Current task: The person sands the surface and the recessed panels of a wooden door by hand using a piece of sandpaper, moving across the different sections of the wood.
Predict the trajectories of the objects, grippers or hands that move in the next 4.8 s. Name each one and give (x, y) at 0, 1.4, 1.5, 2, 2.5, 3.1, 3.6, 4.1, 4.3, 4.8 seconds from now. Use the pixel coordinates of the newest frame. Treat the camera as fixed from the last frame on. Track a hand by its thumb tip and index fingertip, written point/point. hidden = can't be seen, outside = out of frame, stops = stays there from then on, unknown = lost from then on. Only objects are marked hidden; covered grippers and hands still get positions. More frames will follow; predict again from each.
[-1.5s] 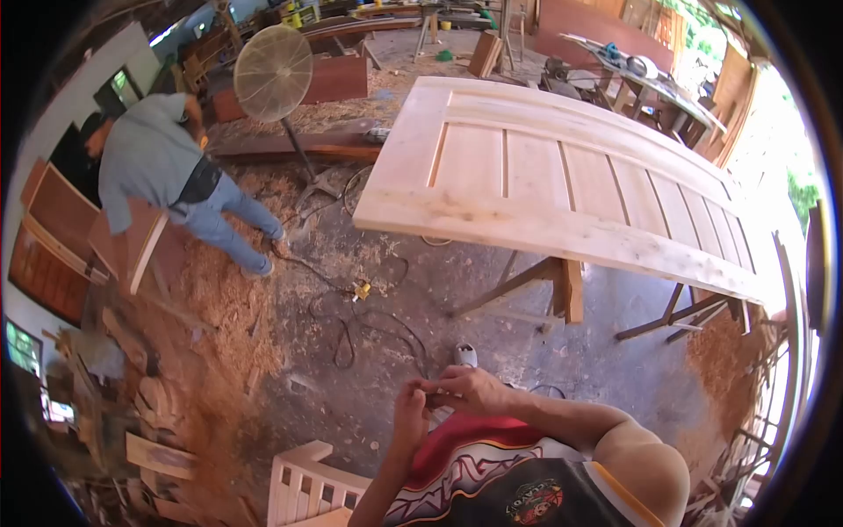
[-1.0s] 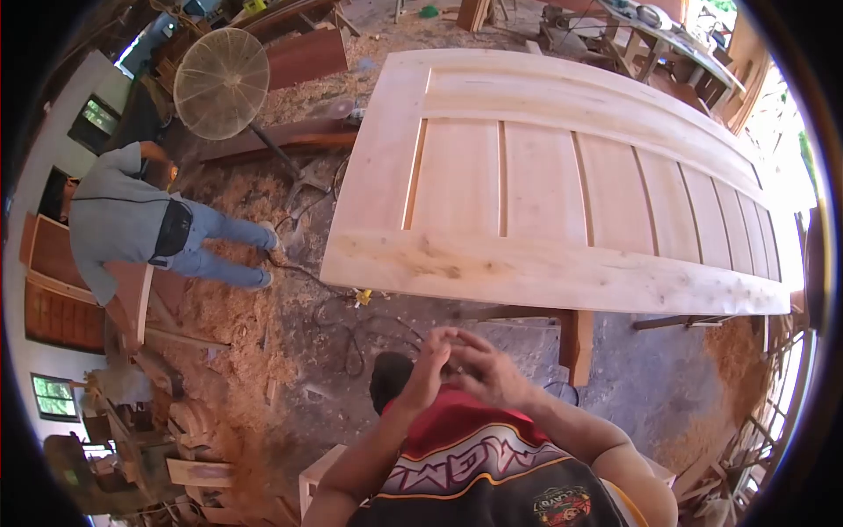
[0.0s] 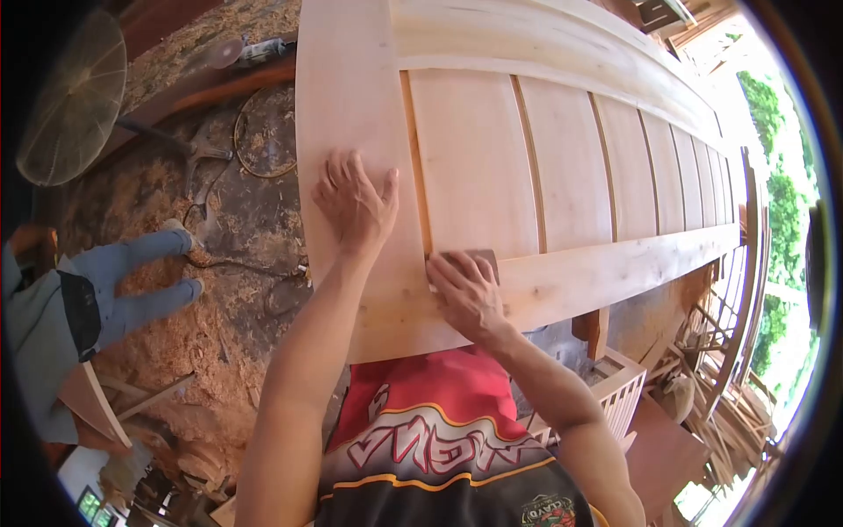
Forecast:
folded dark reddish-brown sandpaper: (466, 267) (539, 249) (511, 250) (533, 257) (606, 241) (586, 247) (626, 235) (644, 234) (656, 232) (670, 234)
left hand: (391, 174)/(356, 151) (545, 268)/(550, 240) (509, 268)/(524, 243) (535, 278)/(548, 254) (608, 261)/(622, 237) (591, 264)/(599, 243) (629, 255)/(638, 236) (650, 247)/(653, 231) (659, 243)/(663, 231) (670, 244)/(674, 232)
right hand: (441, 290)/(432, 267) (548, 314)/(553, 278) (612, 284)/(623, 263) (674, 242)/(685, 245) (677, 240)/(688, 243) unknown

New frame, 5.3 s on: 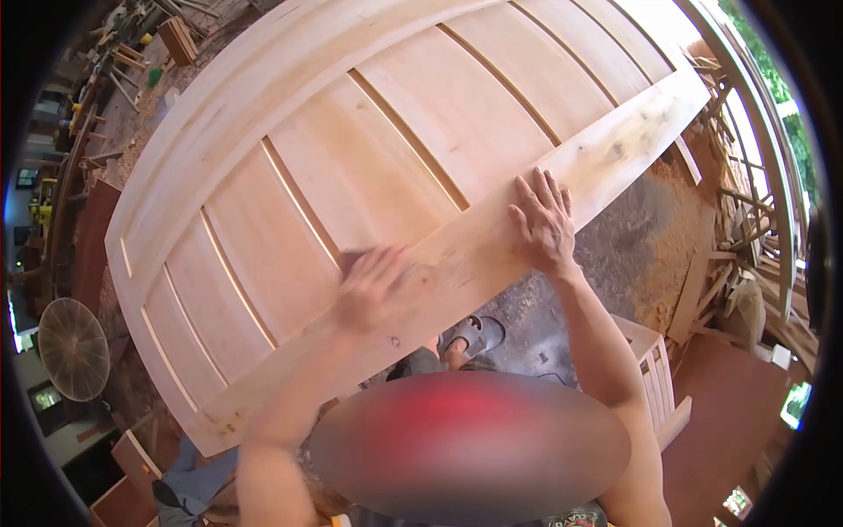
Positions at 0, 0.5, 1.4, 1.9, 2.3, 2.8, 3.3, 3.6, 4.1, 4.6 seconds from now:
folded dark reddish-brown sandpaper: (373, 267) (419, 232) (546, 144) (529, 154) (623, 97) (639, 93) (649, 80) (677, 68) (685, 68) (674, 66)
left hand: (399, 281)/(402, 250) (449, 246)/(451, 215) (570, 154)/(566, 132) (553, 170)/(550, 147) (639, 113)/(637, 95) (649, 109)/(650, 91) (656, 91)/(657, 82) (686, 83)/(682, 75) (691, 79)/(689, 76) (680, 75)/(682, 71)
right hand: (513, 207)/(523, 178) (576, 179)/(575, 161) (635, 92)/(638, 80) (633, 91)/(638, 81) (660, 88)/(654, 79) (687, 76)/(690, 75) stops

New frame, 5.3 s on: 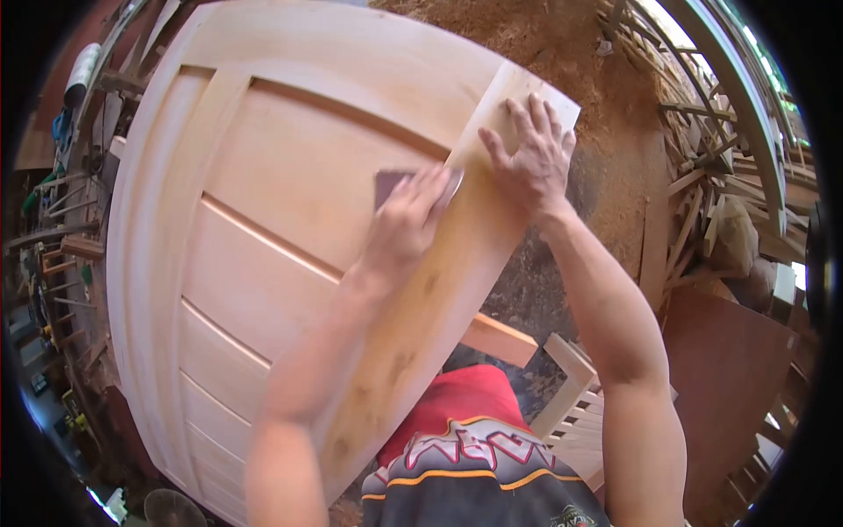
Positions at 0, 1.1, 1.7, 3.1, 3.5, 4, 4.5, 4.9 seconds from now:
folded dark reddish-brown sandpaper: (416, 190) (369, 284) (424, 193) (401, 139) (418, 122) (421, 119) (416, 118) (297, 71)
left hand: (440, 206)/(442, 180) (396, 292)/(387, 260) (449, 192)/(447, 159) (384, 257)/(360, 288) (377, 264)/(357, 297) stops
right hand: (485, 132)/(515, 101) (486, 130)/(514, 98) (489, 130)/(508, 99) (410, 143)/(390, 166) (450, 133)/(435, 157) (445, 139)/(431, 147) (441, 135)/(438, 144) (313, 82)/(298, 94)

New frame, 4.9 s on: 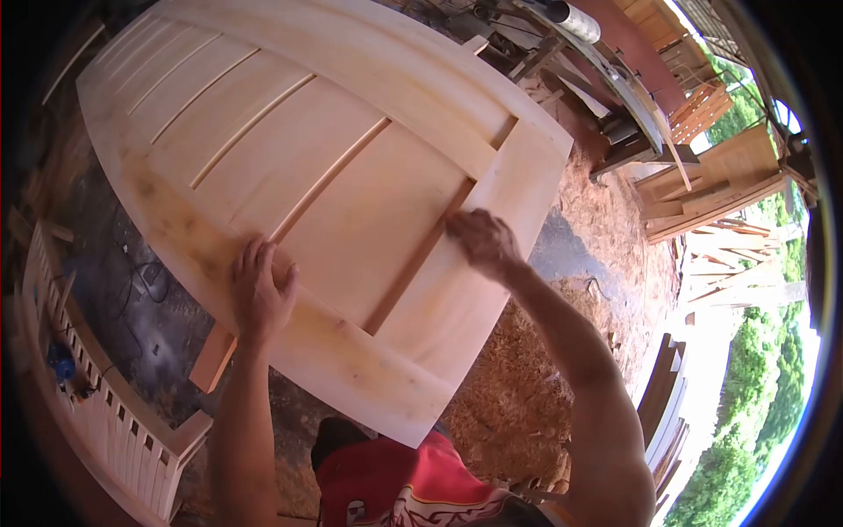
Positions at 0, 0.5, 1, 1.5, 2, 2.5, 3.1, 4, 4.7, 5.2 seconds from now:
folded dark reddish-brown sandpaper: (468, 224) (480, 195) (462, 216) (424, 281) (387, 320) (392, 314) (397, 322) (468, 218) (466, 238) (444, 203)
left hand: (289, 269)/(270, 246) (290, 269)/(271, 245) (291, 267)/(270, 244) (289, 272)/(268, 247) (289, 267)/(271, 247) (290, 268)/(272, 247) (289, 267)/(271, 247) (290, 269)/(270, 246) (455, 239)/(432, 223) (463, 198)/(464, 183)
right hand: (455, 236)/(447, 223) (472, 207)/(469, 190) (458, 206)/(457, 196) (412, 297)/(403, 286) (376, 343)/(370, 334) (382, 337)/(374, 330) (389, 350)/(387, 339) (440, 252)/(429, 243) (467, 248)/(456, 222) (540, 142)/(542, 124)

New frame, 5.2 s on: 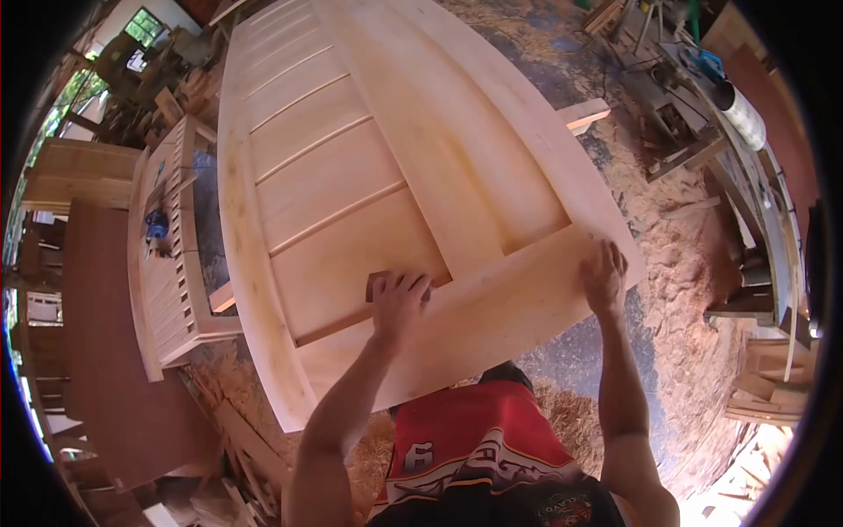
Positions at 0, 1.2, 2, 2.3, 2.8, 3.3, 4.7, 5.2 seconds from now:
folded dark reddish-brown sandpaper: (394, 287) (343, 336) (429, 309) (605, 300) (654, 239) (611, 174) (550, 240) (529, 247)
left hand: (423, 291)/(430, 277) (366, 334)/(363, 317) (476, 313)/(470, 300) (611, 284)/(604, 279) (676, 242)/(635, 216) (637, 183)/(597, 170) (536, 295)/(517, 308) (536, 301)/(514, 308)
right hand: (586, 263)/(604, 240) (586, 259)/(602, 237) (585, 262)/(602, 239) (614, 289)/(604, 279) (660, 236)/(652, 233) (617, 190)/(595, 171) (555, 242)/(547, 243) (543, 255)/(525, 253)

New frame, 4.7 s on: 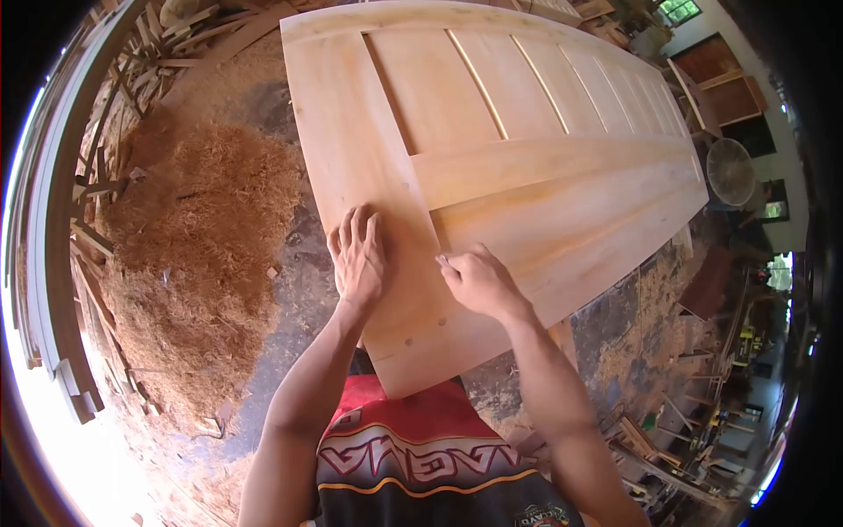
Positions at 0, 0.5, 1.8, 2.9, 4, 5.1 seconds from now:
folded dark reddish-brown sandpaper: (447, 261) (440, 236) (458, 289) (437, 267) (430, 267) (469, 258)
left hand: (386, 240)/(375, 213) (379, 242)/(374, 214) (385, 240)/(380, 209) (439, 288)/(457, 287) (434, 301)/(457, 299) (445, 262)/(441, 248)
right hand: (445, 264)/(443, 260) (430, 252)/(433, 233) (447, 305)/(445, 292) unknown

